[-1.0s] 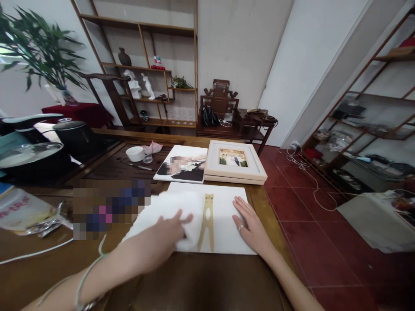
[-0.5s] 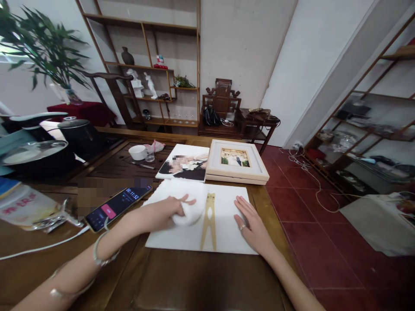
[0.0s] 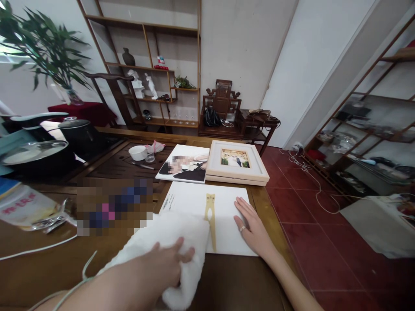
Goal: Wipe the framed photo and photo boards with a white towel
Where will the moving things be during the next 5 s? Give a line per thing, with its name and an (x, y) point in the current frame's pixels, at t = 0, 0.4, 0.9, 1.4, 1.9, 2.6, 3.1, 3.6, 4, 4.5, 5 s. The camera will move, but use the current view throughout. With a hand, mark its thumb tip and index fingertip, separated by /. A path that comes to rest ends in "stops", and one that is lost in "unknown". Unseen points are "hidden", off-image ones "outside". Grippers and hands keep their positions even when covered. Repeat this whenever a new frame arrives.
white towel: (165, 252) (181, 203) (193, 237) (192, 222) (200, 206) (207, 216) (204, 242) (208, 196) (207, 241) (221, 255) hidden
left hand: (163, 285)/(176, 293) (178, 221)/(196, 221) (189, 274)/(207, 276) (196, 256)/(212, 252) (202, 232)/(218, 229) (215, 243)/(224, 232) (225, 284)/(229, 267) (215, 214)/(223, 212) (227, 276)/(227, 263) (239, 297)/(237, 293) unknown
right hand: (236, 217)/(233, 202) (236, 217)/(233, 202) (236, 217)/(232, 201) (236, 217)/(233, 201) (236, 217)/(232, 201) (237, 216)/(233, 201) (241, 219)/(233, 201) (237, 216)/(233, 201) (240, 215)/(233, 201) (253, 203)/(243, 197) (239, 215)/(232, 204)

